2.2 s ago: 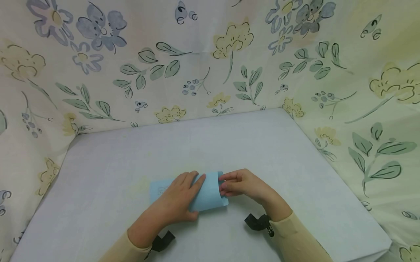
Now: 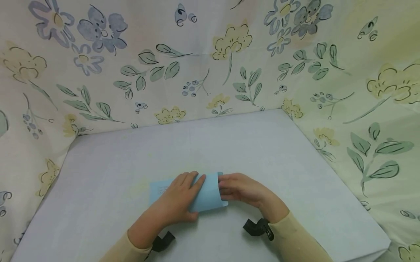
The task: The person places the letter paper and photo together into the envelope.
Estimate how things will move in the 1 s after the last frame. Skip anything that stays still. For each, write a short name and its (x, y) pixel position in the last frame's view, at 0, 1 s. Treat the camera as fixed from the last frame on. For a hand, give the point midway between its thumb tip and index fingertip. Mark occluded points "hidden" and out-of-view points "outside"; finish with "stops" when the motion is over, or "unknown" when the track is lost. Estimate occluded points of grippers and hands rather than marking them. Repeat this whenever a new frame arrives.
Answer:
right hand: (215, 185) (227, 172)

